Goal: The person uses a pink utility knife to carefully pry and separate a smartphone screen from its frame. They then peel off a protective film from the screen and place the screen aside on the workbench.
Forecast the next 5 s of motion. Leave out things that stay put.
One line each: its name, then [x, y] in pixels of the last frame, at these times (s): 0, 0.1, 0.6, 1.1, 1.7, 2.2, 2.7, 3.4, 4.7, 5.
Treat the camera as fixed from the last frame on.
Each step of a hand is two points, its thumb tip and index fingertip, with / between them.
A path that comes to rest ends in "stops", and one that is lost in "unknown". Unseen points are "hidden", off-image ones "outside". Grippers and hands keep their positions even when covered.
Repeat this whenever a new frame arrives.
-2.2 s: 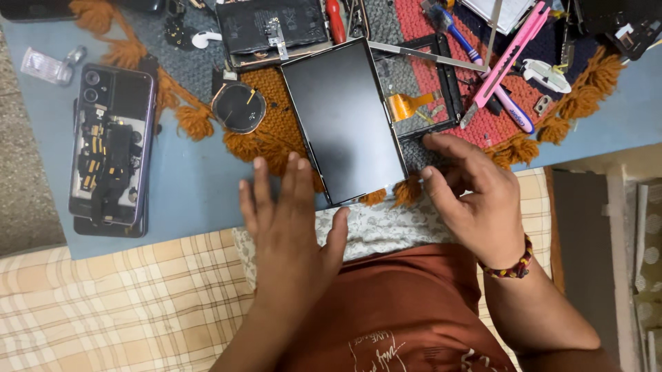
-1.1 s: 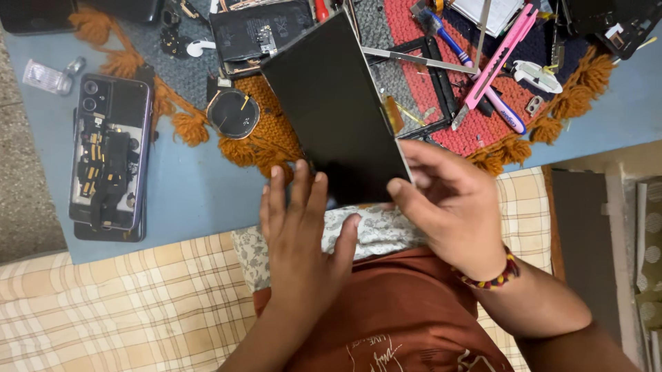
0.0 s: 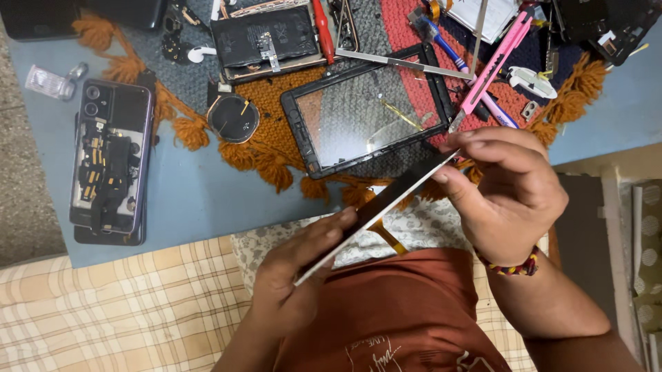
LCD screen panel with silver back and orange flex cable: [378, 212] [375, 214] [381, 214] [382, 211] [380, 182] [376, 171] [370, 167] [374, 167] stops
left hand: [326, 255]/[339, 229] [332, 258]/[346, 237] [325, 262]/[356, 251] [335, 258]/[359, 244] [305, 237]/[353, 207] [307, 222]/[356, 196] [311, 216]/[354, 191] [312, 217]/[357, 189] stops
right hand: [442, 172]/[475, 145] [449, 172]/[482, 151] [457, 182]/[507, 177] [463, 179]/[511, 179] [460, 146]/[500, 162] [444, 136]/[476, 149] [441, 132]/[471, 141] [444, 131]/[476, 139] [436, 143]/[475, 146] [438, 144]/[473, 145]

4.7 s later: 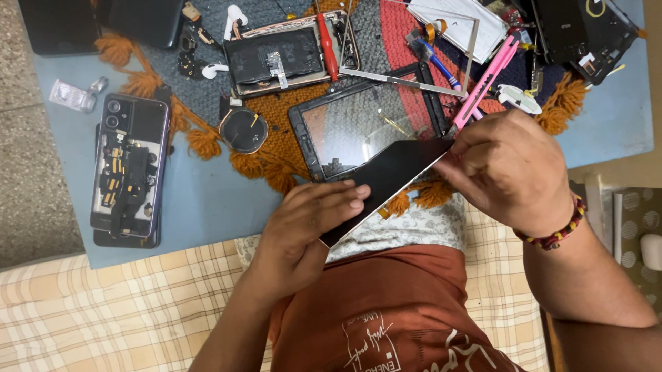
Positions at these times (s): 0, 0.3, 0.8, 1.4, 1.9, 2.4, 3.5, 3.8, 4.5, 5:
left hand: [319, 231]/[361, 204] [321, 229]/[358, 204] [318, 227]/[355, 200] [312, 227]/[354, 206] [336, 221]/[365, 208] [342, 222]/[366, 210] stops
right hand: [434, 161]/[470, 164] [436, 162]/[468, 164] [436, 162]/[467, 163] [439, 159]/[471, 165] [425, 162]/[454, 173] [427, 163]/[455, 172] [423, 162]/[453, 173] [422, 163]/[447, 175] [418, 178]/[442, 181] [415, 178]/[445, 183]

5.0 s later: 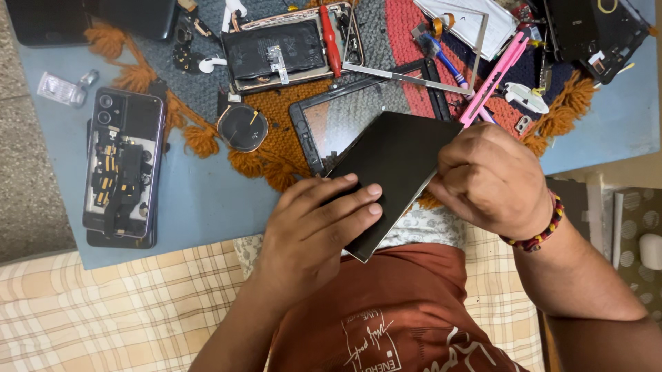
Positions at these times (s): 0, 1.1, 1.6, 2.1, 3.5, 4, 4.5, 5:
LCD screen panel with silver back and orange flex cable: [384, 179] [385, 174] [381, 191] [378, 203] [366, 192] stops
left hand: [351, 222]/[375, 208] [363, 246]/[357, 178] [374, 267]/[338, 163] [389, 261]/[339, 166] [378, 225]/[334, 153] [388, 225]/[339, 151] [375, 221]/[331, 151] [364, 219]/[328, 150]
right hand: [423, 176]/[456, 181] [421, 169]/[451, 180] [426, 201]/[435, 194] [424, 238]/[435, 224] [406, 240]/[432, 210] [381, 270]/[401, 196] [378, 282]/[387, 203] [382, 276]/[385, 202]

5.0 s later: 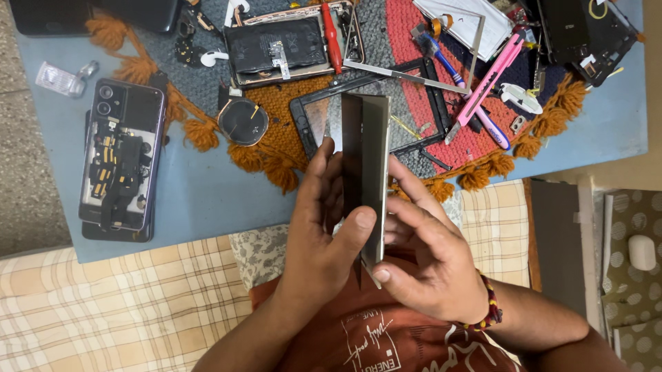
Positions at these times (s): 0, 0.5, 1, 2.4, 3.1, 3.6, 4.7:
LCD screen panel with silver back and orange flex cable: [366, 183] [366, 177] [362, 161] [356, 161] [323, 173] [313, 179] [317, 179]
left hand: [365, 213]/[328, 145] [343, 200]/[330, 142] [307, 187]/[322, 145] [301, 193]/[328, 155] [330, 204]/[322, 147] [326, 198]/[318, 147] [309, 208]/[330, 158]
right hand: [382, 271]/[386, 197] [402, 253]/[399, 186] [420, 212]/[411, 171] [421, 204]/[410, 173] [361, 265]/[359, 195] [349, 287]/[346, 222] [355, 281]/[352, 230]

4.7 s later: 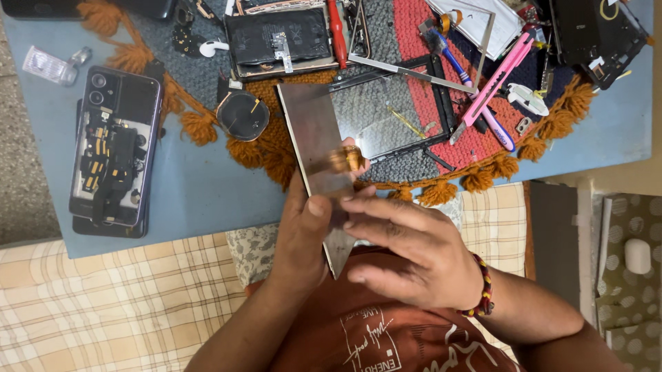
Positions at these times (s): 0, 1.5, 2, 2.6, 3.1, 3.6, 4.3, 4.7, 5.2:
LCD screen panel with silver back and orange flex cable: [321, 174] [322, 178] [326, 170] [329, 166] [334, 166] [336, 168] [341, 170] stops
left hand: [313, 204]/[334, 151] [291, 190]/[338, 171] [291, 174]/[325, 158] [313, 177]/[331, 161] [316, 178]/[333, 160] [316, 179]/[335, 165] [318, 181]/[339, 166] stops
right hand: [356, 280]/[355, 228] [377, 197]/[380, 171] [380, 199]/[383, 171] [380, 188]/[383, 154] [391, 178]/[395, 146] [397, 169]/[401, 143] [410, 159]/[423, 128] [403, 172]/[418, 121] [400, 178]/[400, 151]

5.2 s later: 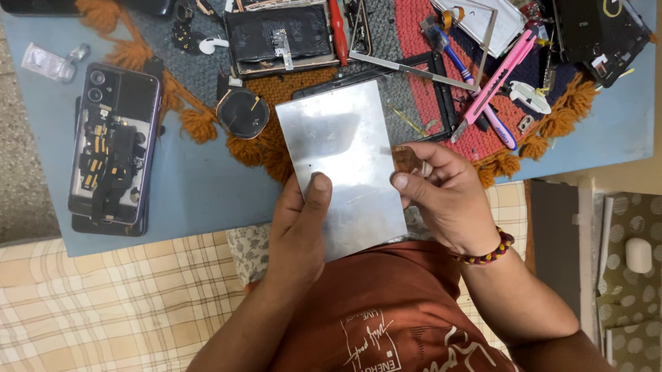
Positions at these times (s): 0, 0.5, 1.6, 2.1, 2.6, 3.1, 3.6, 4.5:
LCD screen panel with silver back and orange flex cable: [341, 169] [343, 169] [353, 174] [359, 177] [365, 183] [356, 187] [349, 185] [344, 147]
left hand: [319, 181]/[341, 166] [321, 178]/[347, 169] [329, 177]/[358, 177] [337, 184]/[355, 182] [343, 187]/[363, 185] [345, 189]/[345, 162] [339, 185]/[331, 154] [322, 155]/[307, 109]
right hand: [401, 177]/[400, 150] [403, 174]/[403, 174] [398, 175]/[402, 148] [403, 182]/[405, 153] [413, 176]/[404, 167] [413, 179]/[401, 171] [417, 178]/[405, 166] [417, 142]/[418, 130]

